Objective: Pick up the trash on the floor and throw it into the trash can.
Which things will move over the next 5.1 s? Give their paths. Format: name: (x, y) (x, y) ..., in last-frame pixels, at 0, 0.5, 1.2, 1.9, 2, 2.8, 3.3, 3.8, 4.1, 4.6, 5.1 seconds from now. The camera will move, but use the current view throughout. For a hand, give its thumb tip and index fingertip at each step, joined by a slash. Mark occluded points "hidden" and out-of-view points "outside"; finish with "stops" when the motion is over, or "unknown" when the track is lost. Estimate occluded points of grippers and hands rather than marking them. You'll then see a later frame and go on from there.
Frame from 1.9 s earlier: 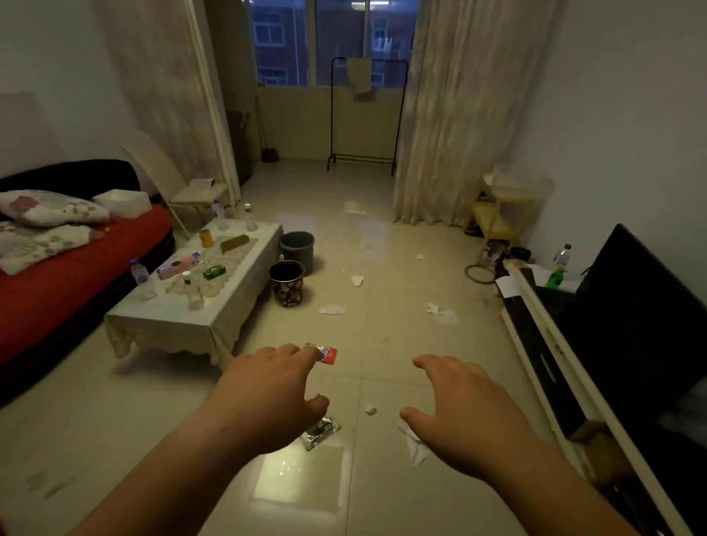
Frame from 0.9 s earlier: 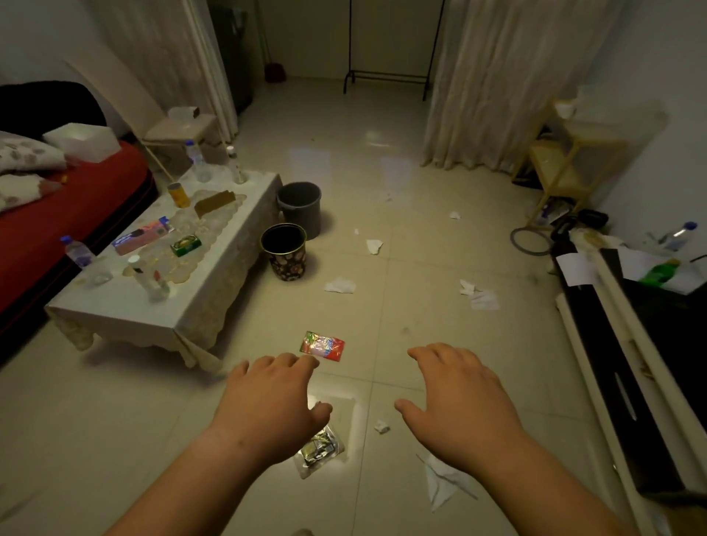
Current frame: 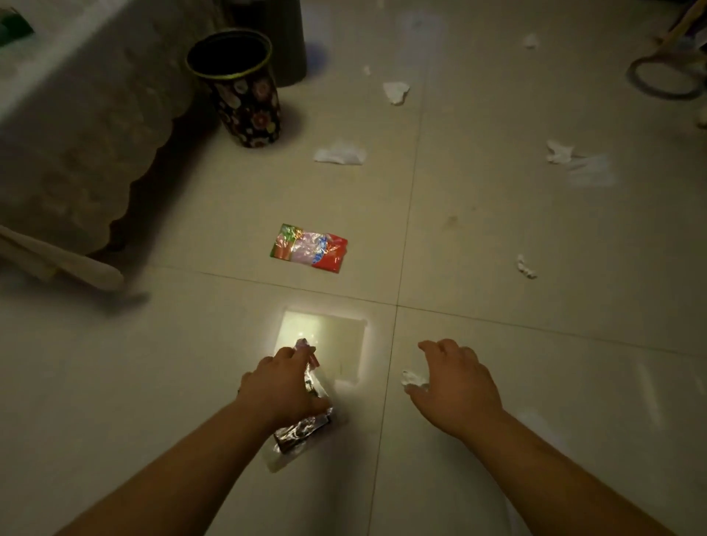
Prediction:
black and silver foil pouch: (303, 418) (290, 397) (294, 397) (299, 293) (259, 239) hidden outside outside outside (222, 60) (243, 73)
crumpled tissue ball: (412, 380) (412, 380) (389, 386) (398, 272) (390, 198) hidden outside outside outside (238, 22) outside
left hand: (333, 401)/(312, 345) (345, 408)/(320, 360) (331, 416)/(329, 370) (298, 295)/(284, 194) (249, 241)/(217, 87) unknown
right hand: (405, 384)/(420, 343) (387, 396)/(404, 363) (397, 395)/(386, 374) (393, 292)/(384, 250) (383, 227)/(369, 166) unknown

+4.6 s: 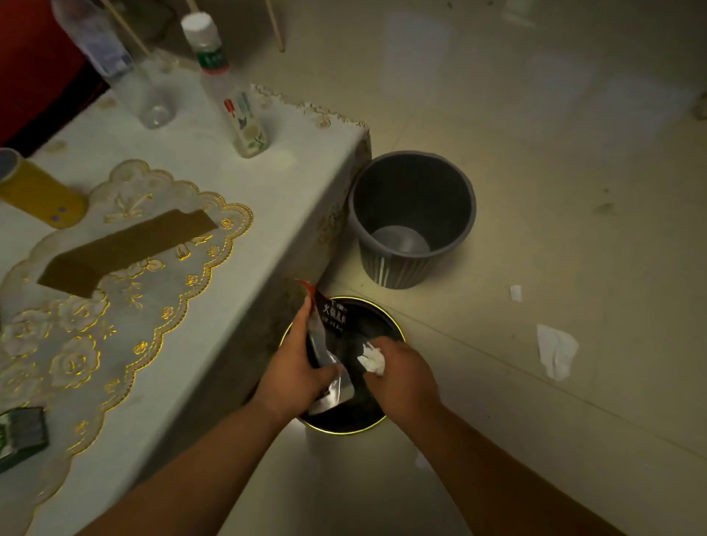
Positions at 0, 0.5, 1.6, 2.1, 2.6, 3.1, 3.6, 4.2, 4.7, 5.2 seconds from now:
black and silver foil pouch: (328, 351) (353, 367) stops
crumpled tissue ball: (371, 358) (366, 381) stops
red snack wrapper: outside outside outside outside outside outside outside outside (395, 533) (385, 490)
wide white tissue: (452, 463) (452, 463) (452, 463) (452, 463) (452, 463) (452, 463) (452, 463) (452, 463) (452, 463) (440, 450)
left hand: (339, 368)/(309, 294) (324, 385)/(311, 312) unknown
right hand: (366, 375)/(369, 345) (395, 382)/(406, 348) unknown

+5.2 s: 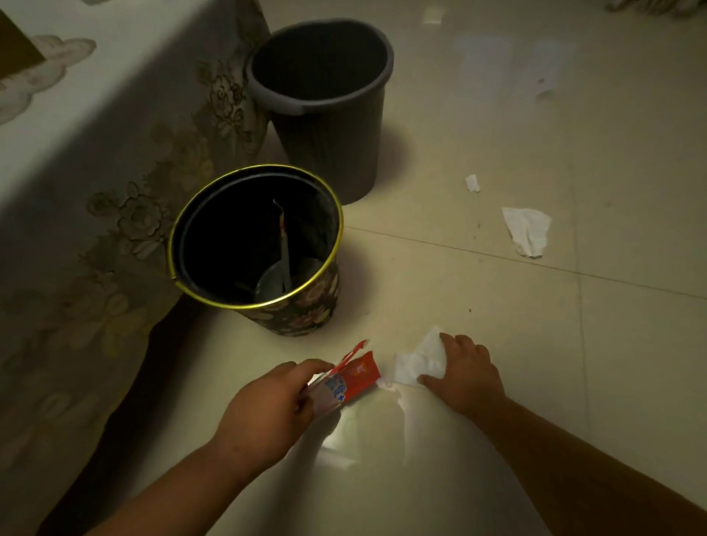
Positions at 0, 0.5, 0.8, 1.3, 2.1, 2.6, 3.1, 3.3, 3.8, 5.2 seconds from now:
red snack wrapper: (341, 382) (335, 373) (336, 317) (237, 174) (263, 211) (265, 198) (267, 185) stops
wide white tissue: (421, 360) (416, 367) (429, 295) (289, 195) (290, 284) stops
triangular white tissue: (527, 230) (527, 230) (527, 230) (527, 230) (527, 230) (527, 230) (527, 230) (527, 230) (527, 230) (524, 196)
left hand: (320, 400)/(328, 362) (313, 389)/(325, 352) (293, 343)/(319, 295) (200, 198)/(203, 149) (208, 236)/(213, 199) outside unknown
right hand: (418, 377)/(444, 336) (428, 378)/(428, 366) (430, 309)/(433, 288) (276, 198)/(289, 181) (259, 229)/(281, 178) outside unknown

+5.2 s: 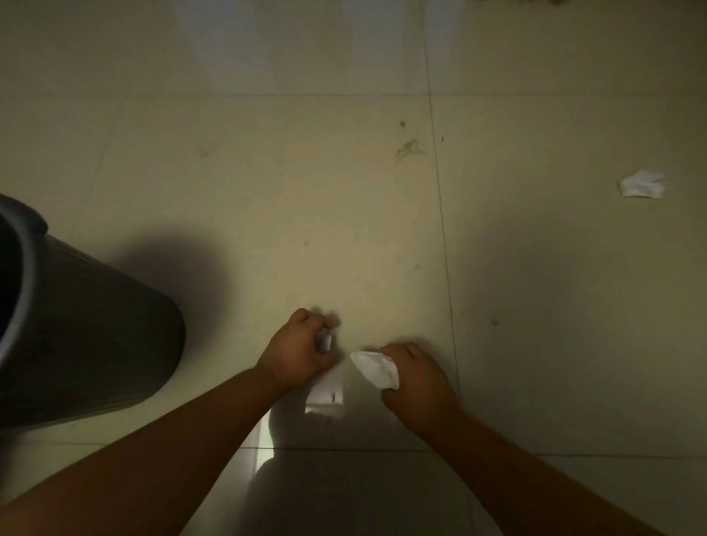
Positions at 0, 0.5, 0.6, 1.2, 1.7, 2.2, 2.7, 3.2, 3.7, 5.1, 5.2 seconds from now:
tiny white paper scrap: (326, 341) (195, 330) (22, 357) hidden hidden hidden hidden hidden hidden hidden hidden
triangular white tissue: (377, 369) (337, 318) (271, 320) hidden outside outside stops
small white tissue piece: (642, 185) (642, 185) (642, 185) (642, 185) (642, 185) (642, 185) (642, 185) (642, 185) (642, 185) (665, 203) (690, 207)
left hand: (338, 357)/(334, 326) (208, 362)/(208, 305) (43, 417)/(43, 316) unknown
right hand: (386, 396)/(379, 356) (323, 357)/(316, 280) (234, 389)/(213, 261) unknown

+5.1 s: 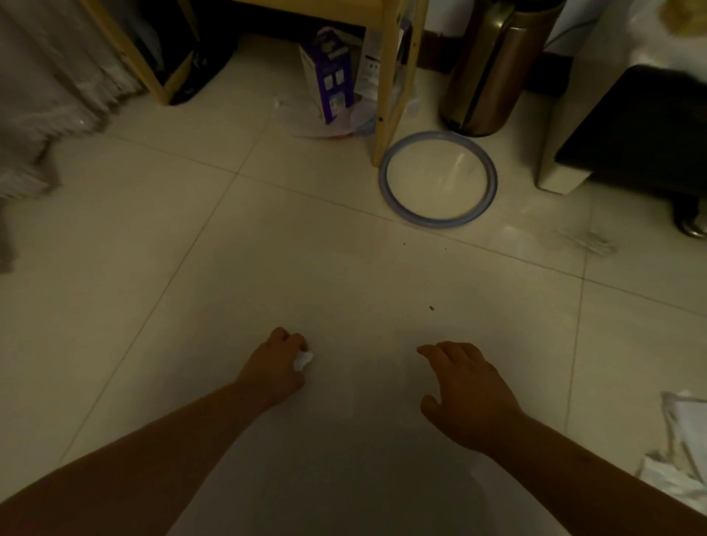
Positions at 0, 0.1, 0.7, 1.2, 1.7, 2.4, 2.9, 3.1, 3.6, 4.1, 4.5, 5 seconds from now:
small white tissue piece: (303, 359) (317, 355) (620, 369) (618, 436) (610, 424) hidden hidden hidden hidden hidden hidden hidden
twisted white tissue: (668, 477) (668, 477) (668, 477) (651, 484) (687, 482) hidden hidden hidden hidden hidden hidden hidden
left hand: (306, 370)/(302, 351) (317, 370)/(318, 347) (599, 386)/(622, 364) (602, 449)/(621, 432) (592, 441)/(612, 416) unknown
right hand: (422, 395)/(421, 343) (436, 387)/(434, 335) outside (636, 507)/(669, 468) (699, 510)/(702, 485) unknown

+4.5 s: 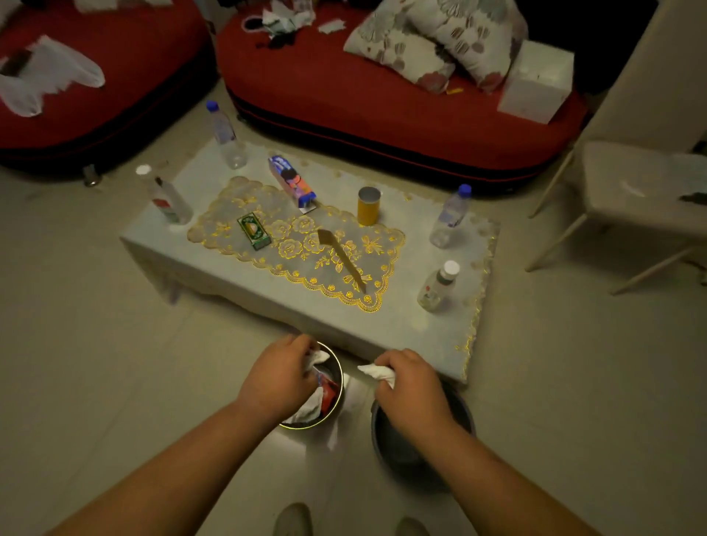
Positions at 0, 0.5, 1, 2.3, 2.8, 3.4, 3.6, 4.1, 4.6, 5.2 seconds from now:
small white tissue piece: (317, 357) (299, 370) (287, 374) hidden hidden hidden hidden hidden hidden hidden
twisted white tissue: (378, 372) (321, 364) (313, 361) hidden hidden hidden hidden hidden hidden hidden
left hand: (307, 373)/(314, 353) (293, 377)/(296, 364) (286, 382)/(278, 367) unknown
right hand: (383, 383)/(373, 369) (326, 368)/(321, 361) (314, 373)/(319, 351) unknown

